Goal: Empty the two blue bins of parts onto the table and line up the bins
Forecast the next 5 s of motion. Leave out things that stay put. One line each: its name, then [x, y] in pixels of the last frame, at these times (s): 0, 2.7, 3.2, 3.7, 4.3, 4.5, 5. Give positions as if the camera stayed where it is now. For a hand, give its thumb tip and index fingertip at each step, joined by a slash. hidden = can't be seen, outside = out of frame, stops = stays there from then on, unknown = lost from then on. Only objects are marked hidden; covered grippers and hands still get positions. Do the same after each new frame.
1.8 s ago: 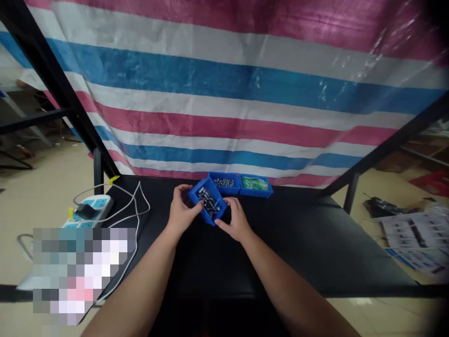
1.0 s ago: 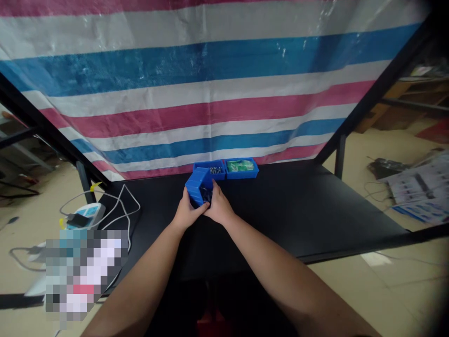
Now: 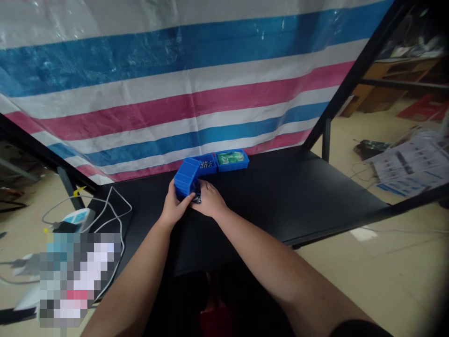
blue plastic bin: [187, 177] [163, 174] stops
blue plastic bin: [206, 165] [201, 175] [203, 177] [209, 170] [202, 174] stops
bunch of small silver screws: [207, 164] [200, 175] [203, 176] [209, 170] [200, 180] stops
left hand: [194, 194]/[180, 176] [202, 213]/[187, 181] unknown
right hand: [190, 203]/[197, 179] [205, 173]/[209, 171] [213, 169]/[217, 170] [218, 164]/[222, 160] [207, 173]/[211, 163] [207, 174]/[211, 162] [206, 177]/[207, 163]

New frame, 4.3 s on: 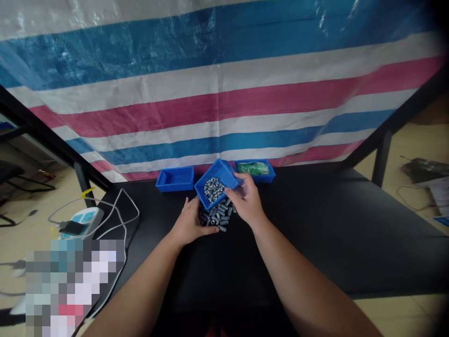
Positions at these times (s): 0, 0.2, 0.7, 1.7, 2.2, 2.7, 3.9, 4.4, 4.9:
blue plastic bin: [217, 184] [217, 185] [217, 186] [216, 184] [222, 177] [216, 177] [181, 198] [178, 201] [188, 192]
bunch of small silver screws: [214, 190] [214, 191] [213, 194] [213, 195] [216, 186] [213, 184] [183, 207] [183, 208] [187, 204]
left hand: [218, 230]/[209, 194] [218, 229]/[210, 194] [218, 228]/[212, 198] [217, 227]/[211, 200] [216, 227]/[211, 201] [216, 227]/[211, 200] [159, 190]/[169, 191] [157, 191]/[168, 193] [183, 217]/[174, 205]
right hand: [225, 189]/[232, 176] [226, 190]/[232, 176] [224, 194]/[227, 177] [223, 200]/[224, 181] [230, 185]/[239, 171] [220, 191]/[224, 177] [191, 213]/[195, 196] [188, 217]/[188, 202] [198, 202]/[206, 187]

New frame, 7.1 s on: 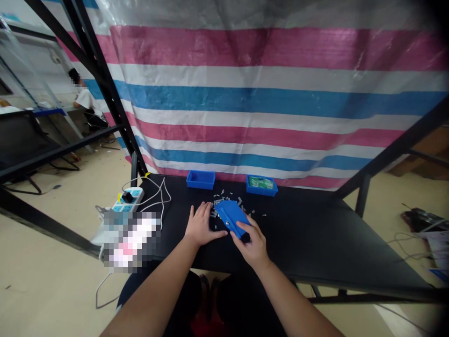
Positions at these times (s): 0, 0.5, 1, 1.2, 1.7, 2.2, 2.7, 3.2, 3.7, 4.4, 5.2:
blue plastic bin: [232, 217] [244, 214] [303, 218] stops
bunch of gray metal parts: [220, 204] [220, 204] [220, 204] [220, 204] [220, 204] [232, 207] [232, 200] [232, 204] [232, 210] [229, 215] [231, 215]
left hand: [226, 233]/[213, 202] [225, 236]/[213, 203] [225, 235]/[210, 200] [223, 236]/[207, 200] [219, 236]/[213, 195] [220, 230]/[225, 189] [226, 225]/[229, 188] [229, 219]/[232, 200] [225, 216]/[225, 199] [225, 234]/[227, 202] [236, 209]/[237, 201]
right hand: [235, 233]/[237, 223] [245, 231]/[253, 221] [309, 223]/[323, 232] [306, 228]/[322, 233] [244, 240]/[259, 209] [236, 228]/[235, 191] [230, 222]/[227, 190] [229, 218]/[227, 202] [230, 221]/[232, 201] [228, 235]/[226, 205] [227, 226]/[231, 201]

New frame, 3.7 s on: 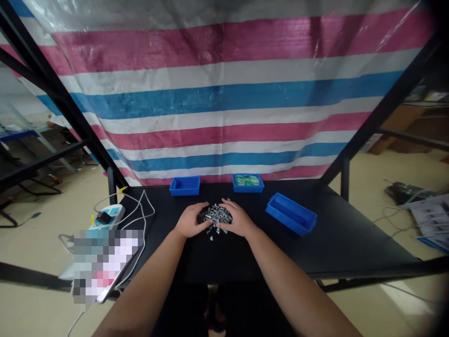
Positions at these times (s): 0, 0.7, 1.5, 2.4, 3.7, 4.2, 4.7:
blue plastic bin: [248, 183] [248, 183] [248, 183] [248, 183] [242, 186] [248, 233] [272, 249]
bunch of gray metal parts: [215, 216] [212, 221] [217, 218] [232, 213] [201, 199] stops
bags of green parts: [247, 180] [247, 180] [247, 180] [247, 180] [241, 183] [247, 229] [270, 246]
left hand: [211, 223]/[210, 205] [213, 242]/[213, 207] [222, 213]/[224, 204] [208, 245]/[204, 207] [206, 237]/[201, 204] [234, 273]/[223, 225] [261, 280]/[243, 233]
right hand: [217, 227]/[218, 205] [216, 242]/[212, 211] [215, 233]/[217, 205] [221, 224]/[222, 205] [240, 194]/[244, 191] [255, 253]/[255, 244] [278, 266]/[256, 241]

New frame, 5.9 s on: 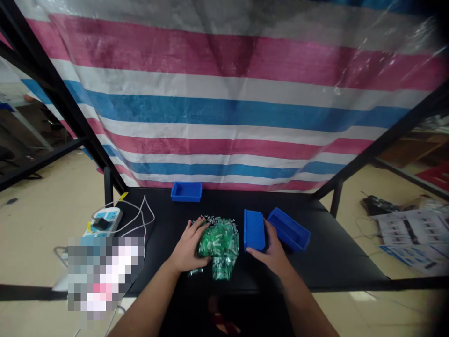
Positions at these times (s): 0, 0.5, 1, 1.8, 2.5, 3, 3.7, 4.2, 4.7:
blue plastic bin: [187, 192] [187, 192] [187, 192] [187, 192] [187, 192] [187, 192] [180, 189] [177, 197] [177, 197]
blue plastic bin: [289, 229] [289, 229] [289, 229] [269, 207] [213, 198] [213, 198] [209, 194] stops
blue plastic bin: [254, 230] [245, 240] [233, 254] [195, 261] [207, 260] [249, 221] [255, 193] stops
left hand: [206, 258]/[209, 225] [204, 251]/[207, 229] [222, 282]/[217, 241] [184, 280]/[179, 254] [197, 280]/[190, 251] [224, 235]/[217, 204] [204, 205]/[199, 190] [212, 206]/[199, 192] [215, 206]/[202, 191]

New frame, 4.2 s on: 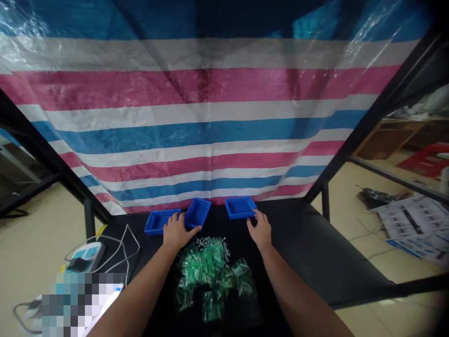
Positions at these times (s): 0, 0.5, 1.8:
blue plastic bin: [198, 213] [199, 213] [208, 209]
left hand: [199, 226]/[186, 213] [202, 226]/[189, 211] [205, 216]/[202, 215]

